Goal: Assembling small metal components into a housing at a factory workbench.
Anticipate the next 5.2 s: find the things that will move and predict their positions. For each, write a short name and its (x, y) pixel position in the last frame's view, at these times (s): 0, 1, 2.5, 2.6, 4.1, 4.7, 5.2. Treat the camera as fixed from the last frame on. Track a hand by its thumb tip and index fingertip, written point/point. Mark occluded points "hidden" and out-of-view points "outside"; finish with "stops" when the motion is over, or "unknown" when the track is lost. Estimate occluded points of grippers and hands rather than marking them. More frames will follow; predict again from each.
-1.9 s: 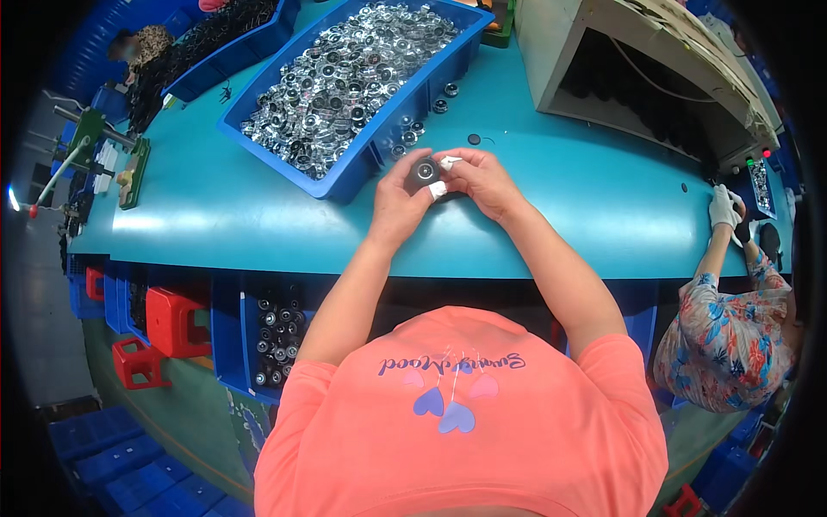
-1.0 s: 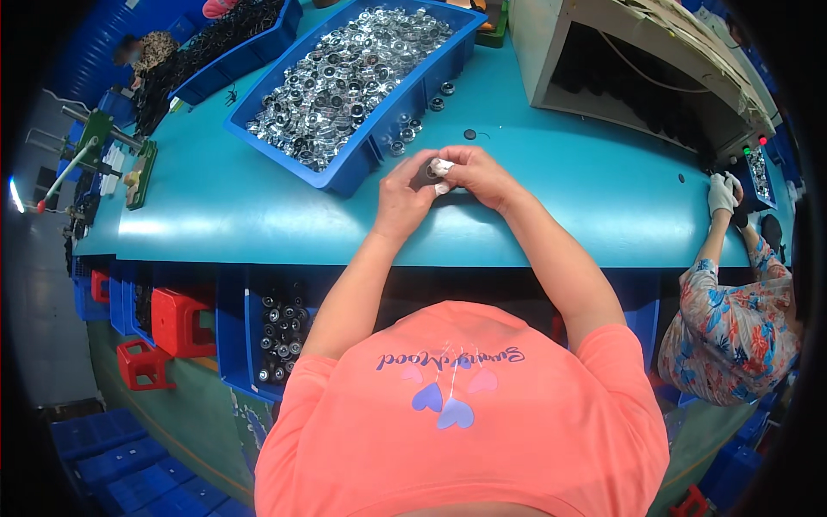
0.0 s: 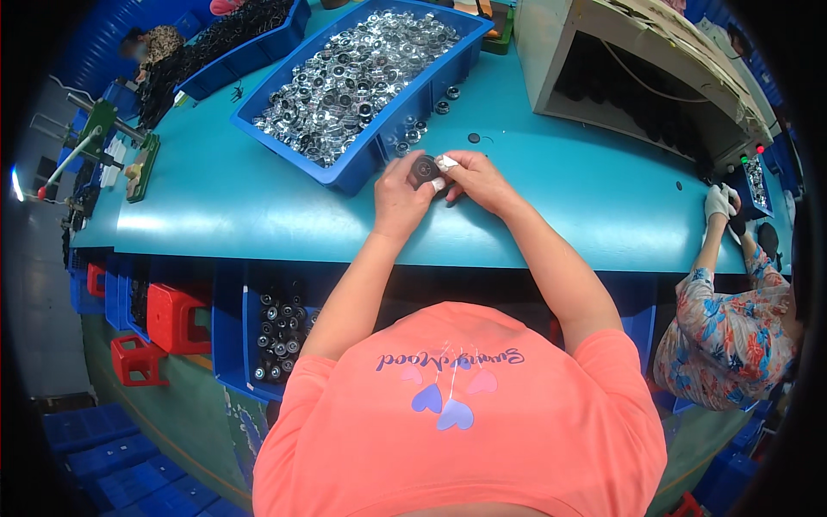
chrome wheel hub: (442, 106) (442, 106) (455, 137) (455, 137) (463, 135) (431, 153) hidden
left hand: (432, 183)/(422, 157) (398, 234)/(399, 214) (406, 148)/(437, 144) (405, 148)/(436, 144) (406, 148)/(431, 143) (415, 150)/(435, 145) (429, 158)/(434, 146)
right hand: (439, 161)/(431, 172) (572, 109)/(572, 101) (456, 144)/(453, 127) (456, 145)/(453, 128) (463, 145)/(465, 129) (447, 167)/(445, 160) (448, 164)/(445, 143)

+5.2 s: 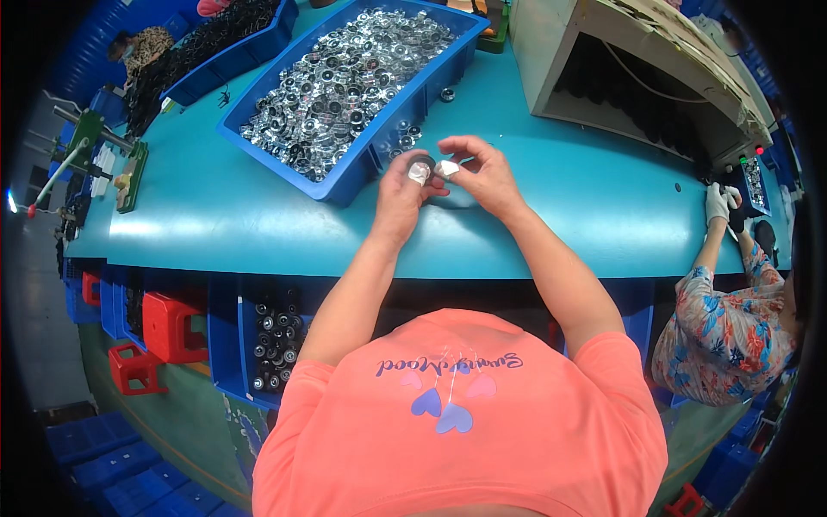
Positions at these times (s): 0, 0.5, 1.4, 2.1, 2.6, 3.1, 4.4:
black rubber tire ring: (421, 167) (426, 166) (423, 171) (424, 166) (419, 171) (427, 162) (371, 224)
chrome wheel hub: hidden hidden hidden hidden hidden (429, 162) (371, 223)
left hand: (424, 167)/(428, 153) (427, 166)/(434, 151) (425, 165)/(431, 163) (424, 164)/(427, 151) (422, 166)/(424, 153) (440, 181)/(428, 144) (389, 238)/(366, 208)
right hand: (444, 172)/(441, 150) (438, 175)/(433, 152) (435, 181)/(430, 163) (439, 173)/(433, 159) (435, 181)/(429, 164) (445, 164)/(434, 154) (472, 176)/(466, 167)

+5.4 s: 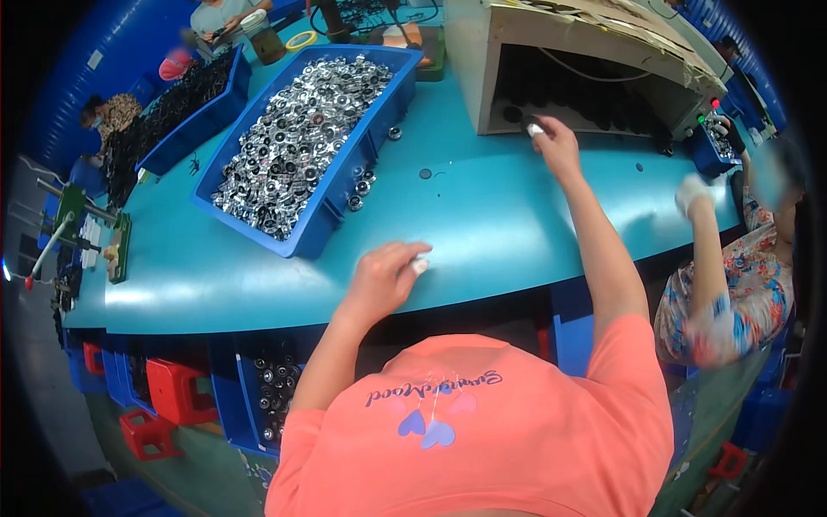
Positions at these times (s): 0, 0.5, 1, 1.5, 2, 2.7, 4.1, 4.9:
black rubber tire ring: (531, 121) (389, 215) (389, 213) (380, 209) (377, 208) (377, 210) stops
chrome wheel hub: (394, 132) (394, 132) (401, 147) (407, 178) (406, 185) (401, 198) (397, 205) hidden
left hand: (419, 265)/(421, 246) (409, 225)/(393, 201) (411, 223)/(389, 201) (370, 208)/(387, 196) (353, 205)/(383, 195) (356, 210)/(379, 194) (357, 210)/(374, 205) (393, 215)/(392, 198)
right hand: (524, 135)/(523, 121) (402, 165)/(402, 152) (402, 155)/(403, 142) (412, 188)/(403, 174) (412, 190)/(402, 179) (408, 210)/(398, 190) (400, 216)/(395, 198) (403, 220)/(392, 205)

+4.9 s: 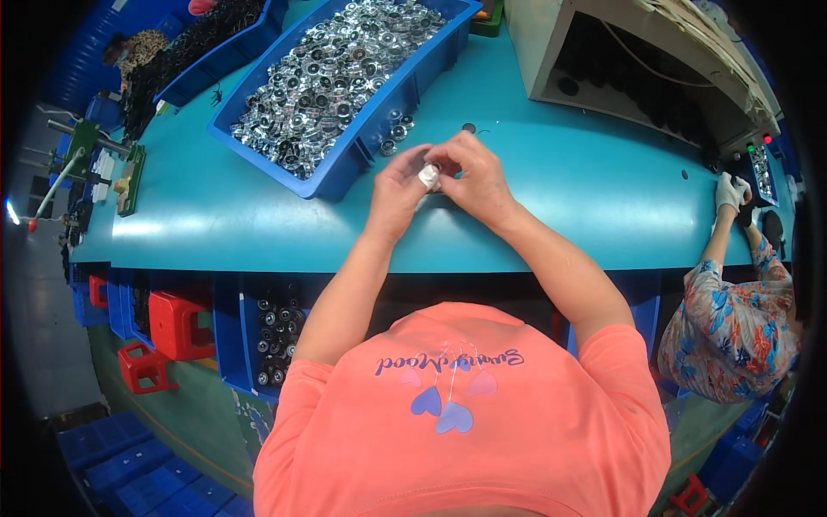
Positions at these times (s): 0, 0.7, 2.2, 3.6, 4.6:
left hand: (429, 167)/(430, 148) (421, 164)/(427, 152) (427, 168)/(422, 141) (442, 183)/(435, 148) (291, 333)/(275, 311)
right hand: (439, 174)/(429, 156) (431, 176)/(428, 161) (439, 167)/(424, 152) (440, 167)/(432, 157) (559, 97)/(573, 82)

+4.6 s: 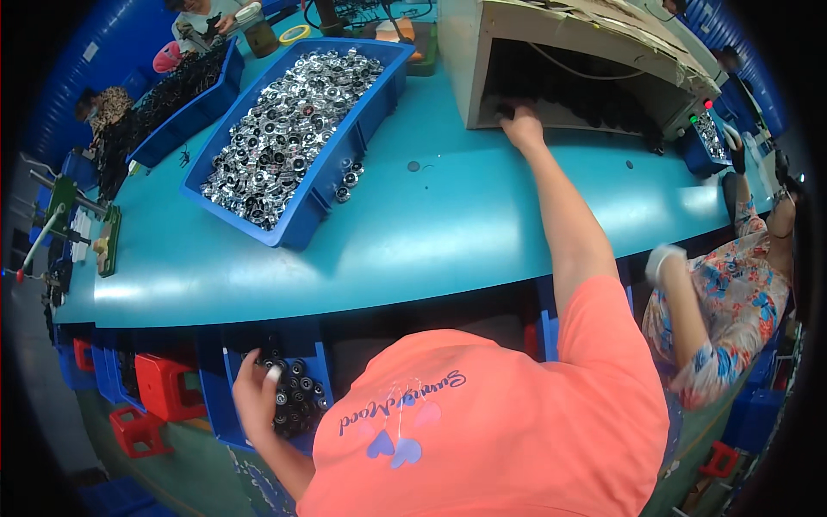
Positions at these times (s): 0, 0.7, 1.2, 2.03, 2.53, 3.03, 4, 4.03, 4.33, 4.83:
black rubber tire ring: (505, 111) (352, 217) (354, 221) (369, 216) (363, 205) (367, 204) (372, 213) stops
chrome wheel hub: (357, 167) (357, 167) (359, 176) (394, 186) (386, 192) (376, 201) (375, 214) (375, 214) (371, 216) hidden
left hand: (277, 380)/(259, 362) (337, 218)/(358, 199) (337, 222)/(355, 199) (384, 229)/(367, 200) (378, 215)/(365, 190) (374, 211)/(371, 189) (380, 217)/(381, 197) (381, 217)/(382, 197) (375, 213)/(378, 200) (370, 210)/(373, 197)
right hand: (493, 121)/(504, 103) (371, 183)/(367, 162) (368, 183)/(364, 167) (395, 199)/(388, 179) (391, 203)/(382, 183) (386, 210)/(375, 196) (383, 210)/(378, 206) stops

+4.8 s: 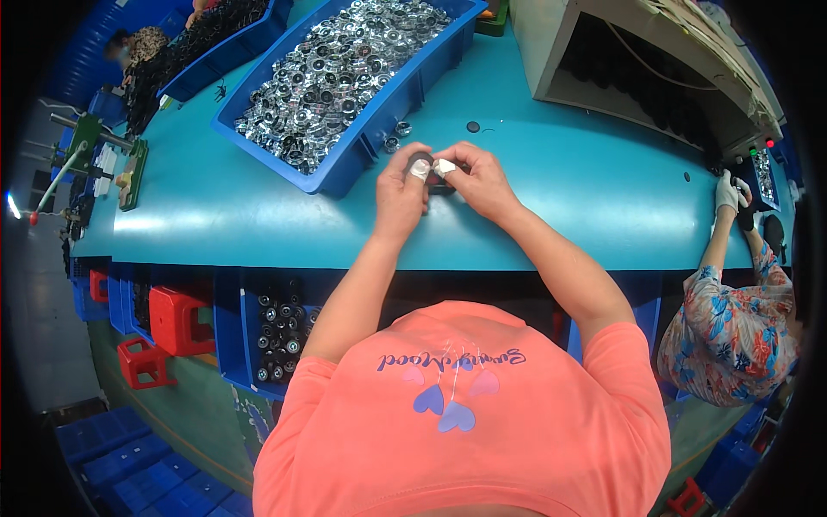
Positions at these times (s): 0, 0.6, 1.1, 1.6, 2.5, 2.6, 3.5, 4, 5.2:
handful of chrome wheel hubs: hidden hidden hidden hidden (342, 58) (342, 56) outside (482, 95) (474, 101)
left hand: (425, 164)/(430, 151) (428, 168)/(427, 146) (442, 183)/(429, 153) (246, 340)/(232, 329) (330, 50)/(307, 48) (330, 48)/(308, 47) outside (481, 81)/(473, 62) (450, 189)/(483, 166)
right hand: (438, 169)/(432, 166) (439, 164)/(431, 161) (440, 158)/(428, 160) (435, 167)/(426, 166) (345, 87)/(339, 24) (345, 87)/(339, 24) (409, 29)/outside (458, 117)/(474, 80) (489, 61)/(488, 45)

